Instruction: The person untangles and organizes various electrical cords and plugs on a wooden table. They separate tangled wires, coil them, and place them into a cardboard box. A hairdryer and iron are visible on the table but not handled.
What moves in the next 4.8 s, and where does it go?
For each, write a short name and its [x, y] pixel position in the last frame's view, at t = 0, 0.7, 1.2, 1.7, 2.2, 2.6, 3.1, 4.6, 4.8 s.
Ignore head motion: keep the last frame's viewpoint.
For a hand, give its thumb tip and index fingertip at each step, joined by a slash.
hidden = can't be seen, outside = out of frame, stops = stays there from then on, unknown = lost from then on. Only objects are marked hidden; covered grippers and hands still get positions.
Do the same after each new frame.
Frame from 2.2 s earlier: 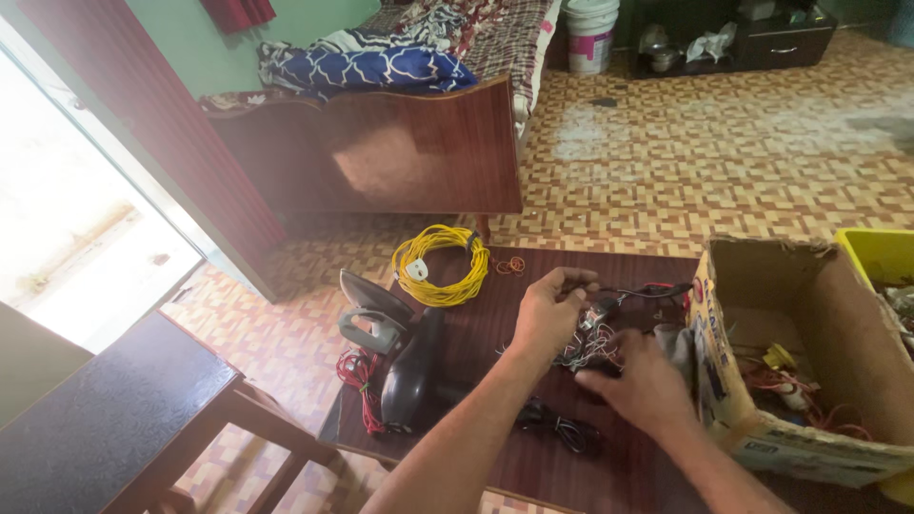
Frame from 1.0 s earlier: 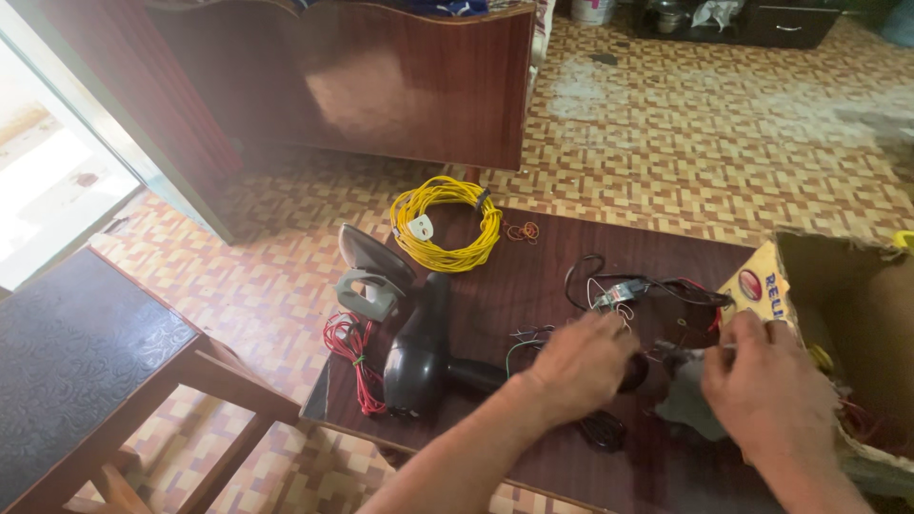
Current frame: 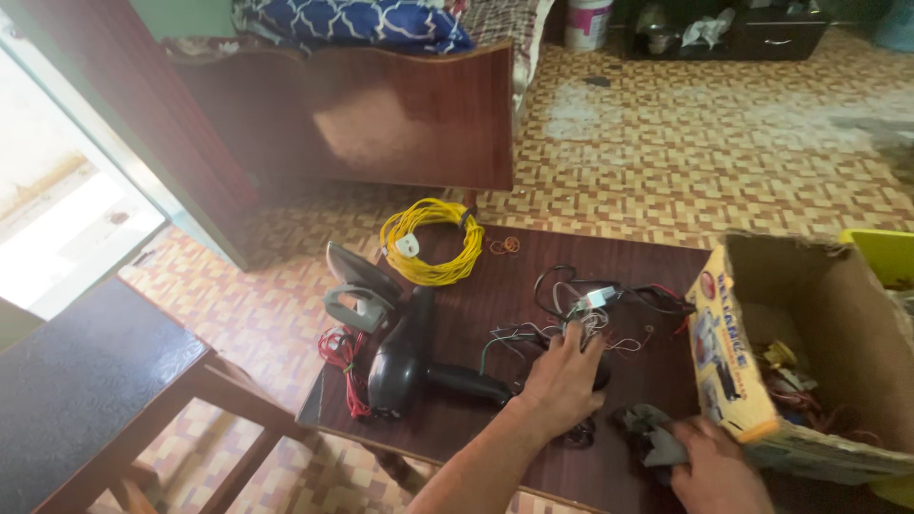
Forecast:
grey cleaning cloth: [657, 438] [642, 355] [652, 349] [656, 349] [687, 346] [670, 329] [711, 338] [664, 377] [663, 353]
tangled wiring harness with black cable and connector: [586, 323] [606, 332] [603, 331] [605, 324] [620, 325] [618, 313] [626, 318] [618, 334] [610, 342]
left hand: [599, 398]/[600, 338] [637, 401]/[622, 324] [634, 389]/[620, 333] [635, 381]/[618, 303] [651, 370]/[614, 308] [649, 343]/[629, 306] [632, 325]/[614, 297] [607, 311]/[612, 289] [597, 315]/[597, 286]
right hand: [681, 466]/[673, 425] [645, 361]/[649, 335] [626, 353]/[644, 340] [659, 334]/[647, 328] [694, 347]/[686, 335] [653, 349]/[647, 339] [696, 315]/[680, 307] [662, 402]/[686, 365] [669, 384]/[693, 346]

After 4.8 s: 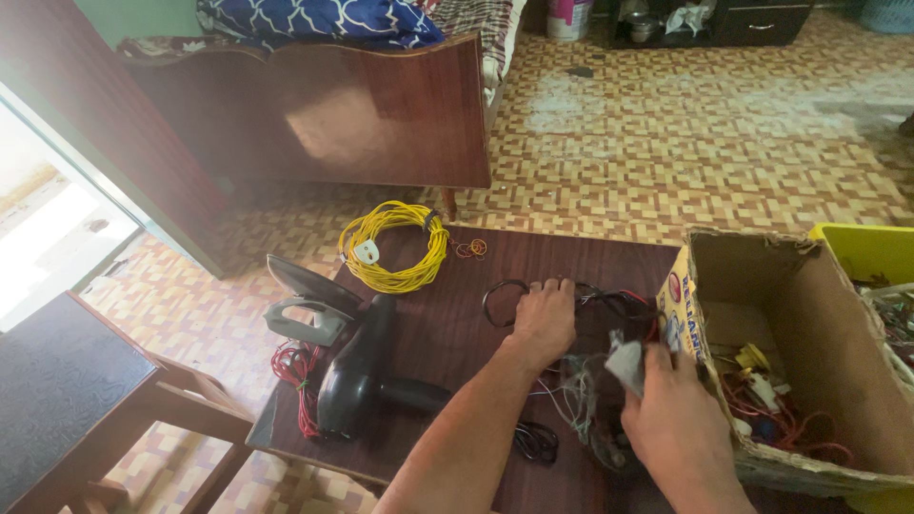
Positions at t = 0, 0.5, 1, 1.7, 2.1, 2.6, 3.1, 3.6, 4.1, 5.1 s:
grey cleaning cloth: [627, 364] [594, 299] [576, 290] [611, 257] [549, 299] [625, 196] [806, 82] [664, 127] [696, 170] [645, 172]
tangled wiring harness with black cable and connector: [578, 350] [562, 343] [556, 349] [558, 346] [550, 351] [571, 336] [616, 288] [599, 279] [567, 299] [572, 305]
left hand: [564, 321]/[564, 290] [559, 292]/[551, 266] [539, 294]/[537, 280] [520, 280]/[531, 254] [505, 288]/[515, 279] [500, 270]/[503, 260] [517, 293]/[503, 289] [587, 226]/[560, 161] [599, 200]/[590, 169] [626, 206]/[627, 173]
right hand: [633, 397]/[659, 355] [601, 326]/[612, 311] [580, 318]/[594, 278] [599, 264]/[612, 281] [542, 336]/[551, 291] [604, 216]/[648, 196] [751, 82]/[815, 42] [616, 140]/[641, 92] [697, 120]/[694, 138] [604, 176]/[620, 145]

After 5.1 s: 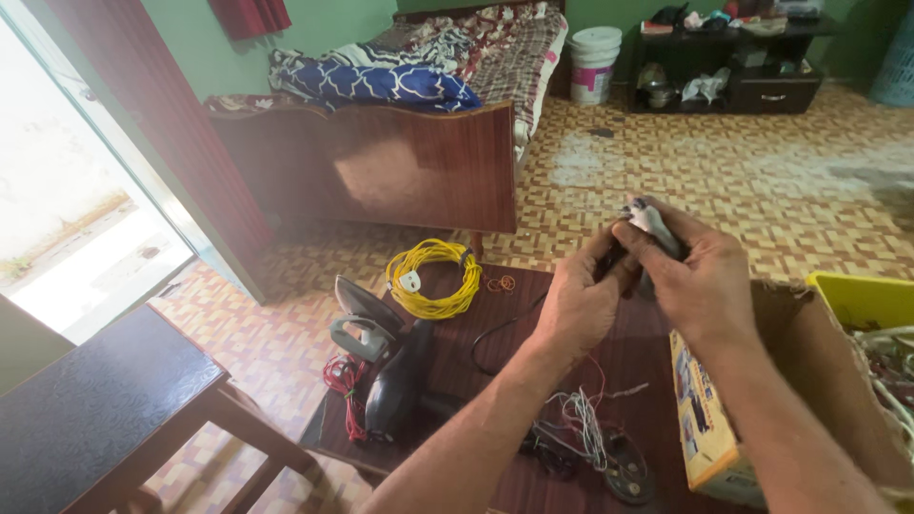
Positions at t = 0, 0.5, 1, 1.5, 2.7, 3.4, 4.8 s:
grey cleaning cloth: [651, 231] [626, 218] [639, 247] [615, 265] [615, 259] [610, 274] [619, 256]
tangled wiring harness with black cable and connector: [593, 336] [599, 331] [604, 332] [602, 335] [595, 328] [585, 321] [582, 296]
left hand: [637, 257]/[639, 231] [600, 230]/[623, 222] [582, 249]/[604, 241] [577, 245]/[602, 238] [592, 231]/[595, 217] [585, 197]/[584, 181] [556, 183]/[555, 191]
right hand: [619, 233]/[632, 209] [621, 238]/[623, 200] [631, 242]/[618, 243] [616, 275]/[624, 245] [591, 273]/[608, 258] [597, 263]/[591, 265] [619, 258]/[602, 281]

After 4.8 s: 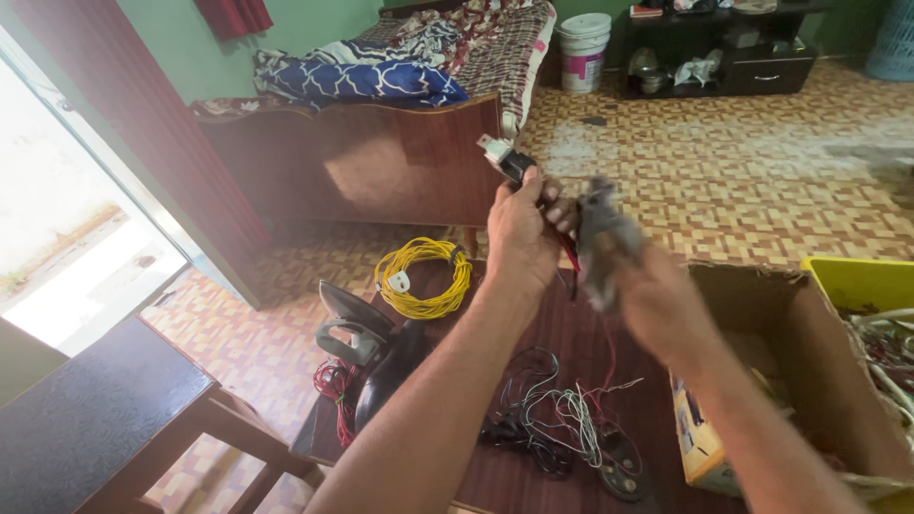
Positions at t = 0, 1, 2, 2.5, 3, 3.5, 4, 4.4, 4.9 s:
grey cleaning cloth: [604, 243] [596, 287] [694, 229] [682, 243] [574, 282] [606, 283] [627, 292] [616, 287] [613, 288]
tangled wiring harness with black cable and connector: [568, 286] [565, 288] [557, 286] [557, 286] [547, 287] [562, 288] [556, 328] [557, 334] [557, 339]
left hand: [538, 169]/[537, 178] [533, 162]/[531, 174] [571, 149]/[592, 161] [569, 131]/[606, 141] [533, 120]/[581, 126] [495, 127]/[525, 135] [547, 227]/[549, 227] [565, 278]/[567, 271] [577, 312]/[570, 292]
right hand: [603, 245]/[588, 269] [595, 303]/[604, 299] [683, 214]/[683, 210] [670, 211]/[666, 225] [549, 271]/[551, 282] [581, 276]/[577, 286] [593, 288]/[590, 282] [590, 292]/[582, 267] [587, 283]/[583, 275]

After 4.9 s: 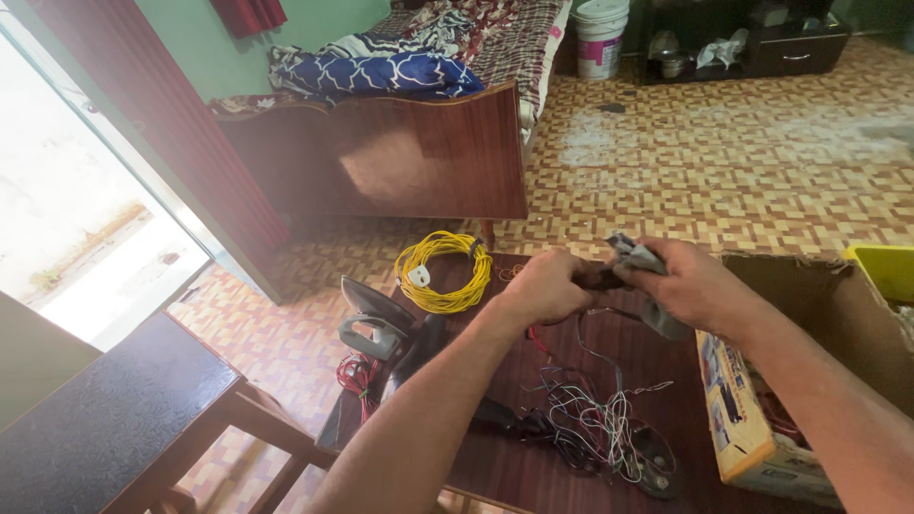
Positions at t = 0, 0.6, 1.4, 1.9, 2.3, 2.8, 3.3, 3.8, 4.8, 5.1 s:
grey cleaning cloth: [646, 278] [638, 252] [665, 260] [662, 247] [651, 276] [663, 232] [662, 296] [675, 290] [652, 235] [683, 286]
tangled wiring harness with black cable and connector: [586, 331] [602, 338] [598, 316] [611, 345] [607, 339] [614, 352] stops
left hand: [606, 303]/[599, 283] [585, 304]/[572, 287] [559, 219]/[559, 233] [605, 243]/[601, 264] [587, 232]/[595, 250] [627, 271]/[621, 283] [602, 249]/[613, 255] [582, 251]/[595, 249] [617, 273]/[590, 253] [613, 264]/[605, 255]
right hand: [618, 273]/[613, 265] [618, 256]/[625, 245] [644, 234]/[643, 253] [630, 220]/[655, 250] [646, 229]/[640, 295] [650, 207]/[665, 267] [680, 222]/[655, 266] [654, 234]/[646, 257] [624, 220]/[640, 248] [694, 219]/[690, 250]

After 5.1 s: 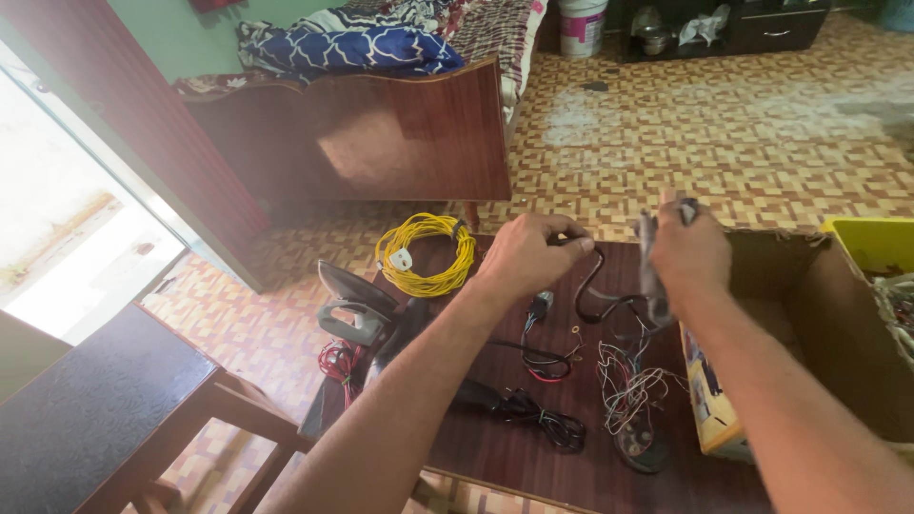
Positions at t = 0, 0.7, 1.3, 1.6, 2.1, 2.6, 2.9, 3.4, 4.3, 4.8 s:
grey cleaning cloth: [657, 264] [602, 242] [618, 271] [593, 260] [621, 266] [615, 266] [620, 272] [683, 245] [674, 255] [632, 280]
left hand: [588, 245]/[580, 236] [582, 235]/[589, 227] [561, 199]/[562, 209] [574, 199]/[574, 209] [532, 198]/[538, 205] [585, 258]/[617, 215] [584, 281]/[592, 257] [588, 257]/[590, 253] [597, 231]/[597, 234] [595, 229]/[597, 231]
right hand: [667, 198]/[664, 228] [598, 255]/[598, 240] [609, 254]/[614, 236] [578, 260]/[576, 239] [637, 288]/[642, 269] [641, 288]/[631, 268] [631, 289]/[626, 263] [685, 239]/[673, 218] [666, 256]/[693, 227] [644, 292]/[641, 259]

